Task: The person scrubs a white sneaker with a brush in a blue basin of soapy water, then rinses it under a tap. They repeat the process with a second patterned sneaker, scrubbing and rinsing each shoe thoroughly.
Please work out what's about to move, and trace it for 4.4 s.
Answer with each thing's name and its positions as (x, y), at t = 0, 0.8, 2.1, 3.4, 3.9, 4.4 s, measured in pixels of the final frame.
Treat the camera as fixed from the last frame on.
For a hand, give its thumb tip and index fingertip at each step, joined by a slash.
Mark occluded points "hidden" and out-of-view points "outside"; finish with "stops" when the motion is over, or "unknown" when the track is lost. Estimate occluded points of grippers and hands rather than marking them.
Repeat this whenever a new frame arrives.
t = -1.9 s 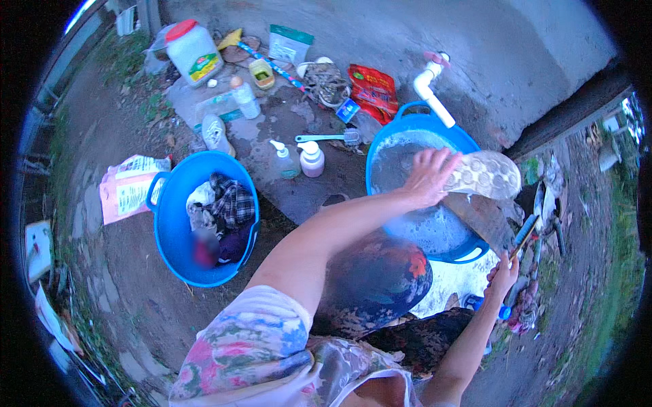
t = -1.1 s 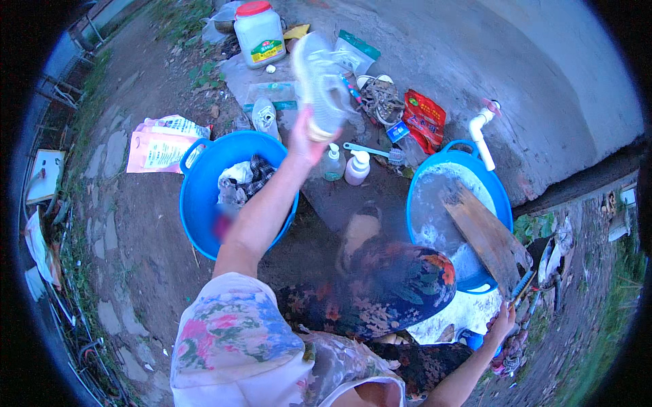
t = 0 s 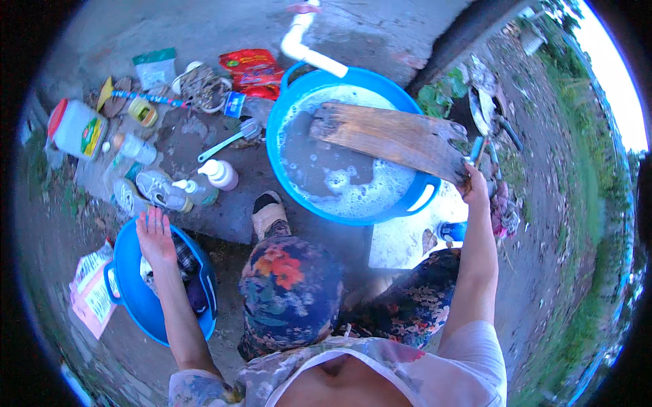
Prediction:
patterned canvas sneaker: (202, 90) (202, 90) (201, 92) hidden hidden (313, 156)
patterned canvas sneaker: (183, 84) (183, 84) (183, 84) (183, 84) (183, 84) (202, 88)
wooden scrub brush: (475, 158) (369, 221) (372, 201) (424, 206) stops
wooden board: (392, 139) (327, 197) (318, 154) (375, 196) (335, 160) (308, 146)
left hand: (138, 217)/(148, 210) (267, 126)/(270, 122) (199, 106)/(206, 109) (316, 165)/(319, 142) (221, 103)/(223, 108) (215, 104)/(216, 106)
right hand: (465, 163)/(464, 165) (348, 258)/(362, 248) (378, 238)/(391, 219) (396, 243)/(407, 236) (397, 238)/(409, 229) (401, 237)/(410, 229)

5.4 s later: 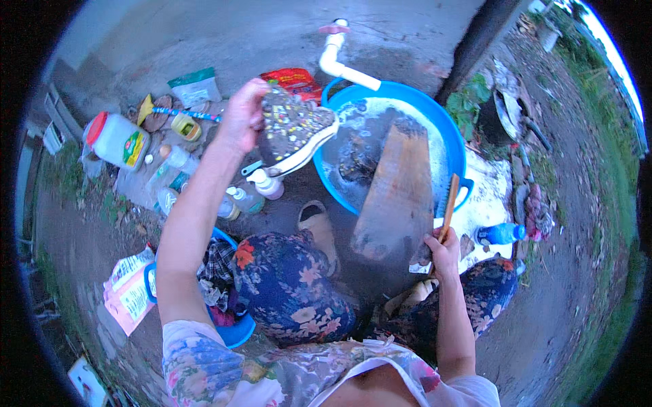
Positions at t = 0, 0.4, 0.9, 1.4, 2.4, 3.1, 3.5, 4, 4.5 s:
patterned canvas sneaker: (295, 128) (376, 133) (371, 141) (366, 147) (369, 141) (364, 136) (368, 146) (371, 128) (408, 150)
wooden scrub brush: (449, 207) (442, 208) (429, 210) (439, 209) (452, 214) (444, 211) (443, 212) (436, 209) (411, 191)
wooden board: (395, 193) (403, 195) (404, 184) (406, 197) (397, 189) (392, 187) (393, 193) (393, 188) (377, 196)
left hand: (276, 86)/(276, 88) (352, 147)/(354, 126) (331, 166)/(338, 151) (338, 163)/(321, 156) (367, 168)/(359, 166) (351, 148)/(353, 149) (357, 147)/(361, 153) (352, 116)/(355, 118) (388, 130)/(388, 135)
right hand: (428, 238)/(436, 236) (419, 241)/(428, 239) (411, 242)/(421, 238) (414, 239)/(422, 233) (422, 241)/(432, 237) (419, 240)/(427, 235) (417, 241)/(423, 235) (412, 239)/(421, 234) (400, 221)/(405, 209)

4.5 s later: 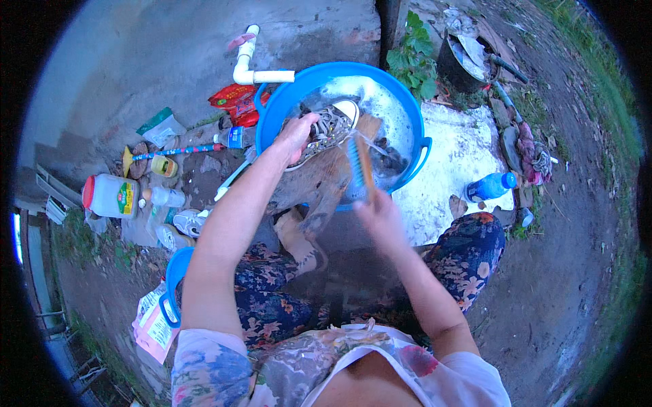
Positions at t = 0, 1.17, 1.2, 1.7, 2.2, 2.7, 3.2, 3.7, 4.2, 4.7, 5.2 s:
patterned canvas sneaker: (326, 130) (311, 141) (314, 139) (316, 137) (312, 146) (316, 141) (314, 140) (314, 141) (319, 144) stops
wooden scrub brush: (361, 167) (343, 125) (346, 114) (354, 107) (335, 125) (349, 122) (337, 126) (334, 140) (334, 121) (358, 109) (347, 122)
left hand: (321, 114)/(326, 118) (324, 134)/(325, 132) (327, 133)/(327, 130) (328, 128)/(324, 139) (339, 163)/(338, 151) (349, 164)/(338, 157) (328, 144)/(331, 142) (328, 140)/(331, 143) (344, 159)/(344, 154) (346, 156)/(338, 143) (331, 144)/(334, 131)
right hand: (353, 202)/(362, 187) (348, 143)/(358, 122) (352, 136)/(363, 117) (347, 127)/(358, 111) (347, 141)/(357, 122) (356, 146)/(365, 122) (340, 151)/(352, 132) (346, 160)/(356, 141) (352, 139)/(357, 116) (358, 137)/(366, 114) (352, 144)/(362, 127)

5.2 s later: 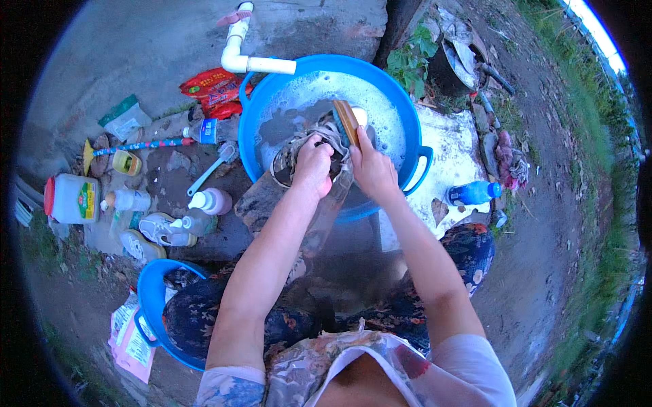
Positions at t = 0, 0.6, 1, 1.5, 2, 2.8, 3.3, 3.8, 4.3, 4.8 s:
patterned canvas sneaker: (318, 148) (316, 137) (321, 136) (316, 133) (297, 136) (345, 141) (326, 140) (308, 161) (318, 155) (315, 150)
wooden scrub brush: (346, 123) (346, 109) (366, 107) (350, 111) (303, 140) (359, 104) (353, 126) (375, 131) (327, 139) (353, 124)
left hand: (330, 147)/(332, 132) (325, 134)/(327, 124) (334, 139)/(332, 133) (324, 140)/(314, 127) (291, 119)/(293, 122) (329, 132)/(327, 130) (325, 131)/(321, 132) (313, 161)/(307, 147) (320, 169)/(317, 157) (312, 126)/(317, 125)
right hand: (351, 149)/(362, 129) (345, 133)/(358, 115) (353, 126)/(365, 112) (348, 130)/(358, 115) (322, 154)/(330, 129) (360, 136)/(362, 113) (364, 159)/(364, 134) (379, 140)/(378, 129) (338, 159)/(344, 137) (356, 154)/(361, 128)

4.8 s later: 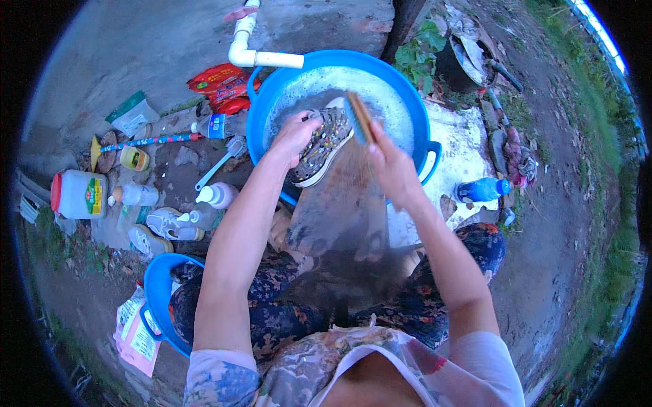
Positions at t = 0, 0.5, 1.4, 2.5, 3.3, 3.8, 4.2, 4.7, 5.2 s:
patterned canvas sneaker: (322, 144) (314, 159) (309, 124) (330, 123) (332, 126) (330, 126) (328, 123) (326, 123) (309, 117)
wooden scrub brush: (360, 119) (327, 137) (359, 111) (342, 102) (387, 129) (348, 110) (362, 110) (341, 97) (336, 128)
left hand: (319, 121)/(324, 120) (298, 133)/(306, 135) (297, 122)/(301, 120) (329, 126)/(323, 117) (325, 121)/(320, 119) (322, 125)/(327, 120) (317, 128)/(320, 121) (306, 126)/(310, 115) (313, 118)/(313, 109)
right hand: (363, 149)/(368, 122) (345, 157)/(345, 134) (353, 128)/(364, 115) (351, 115)/(352, 102) (394, 133)/(392, 128) (364, 130)/(360, 114) (361, 119)/(366, 108) (351, 119)/(349, 103) (358, 142)/(355, 124)

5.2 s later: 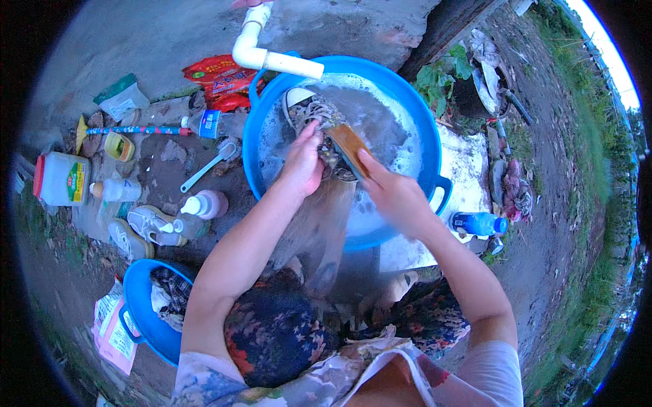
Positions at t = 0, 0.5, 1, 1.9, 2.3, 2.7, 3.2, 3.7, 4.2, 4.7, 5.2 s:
patterned canvas sneaker: (319, 130) (331, 132) (332, 131) (337, 133) (325, 135) (329, 137) (320, 142) (285, 139) (297, 139) (287, 137) (298, 136)
wooden scrub brush: (348, 150) (389, 184) (362, 129) (377, 143) (381, 167) (382, 150) (397, 123) (341, 125) (362, 110) (330, 129) (372, 110)
left hand: (323, 133)/(323, 120) (345, 140)/(322, 131) (345, 149)/(337, 150) (356, 164)/(348, 152) (354, 166)/(351, 153) (356, 167)/(350, 154) (373, 139)/(369, 134) (328, 114)/(334, 114) (329, 120)/(334, 118) (308, 104)/(330, 111) (306, 95)/(340, 111)
right hand: (371, 170)/(369, 148) (380, 157)/(383, 150) (367, 149)/(367, 130) (377, 150)/(381, 137) (387, 183)/(390, 166) (387, 166)/(389, 151) (389, 136)/(399, 124) (350, 147)/(356, 130) (349, 135)/(359, 117) (331, 151)/(339, 124) (364, 140)/(374, 120)

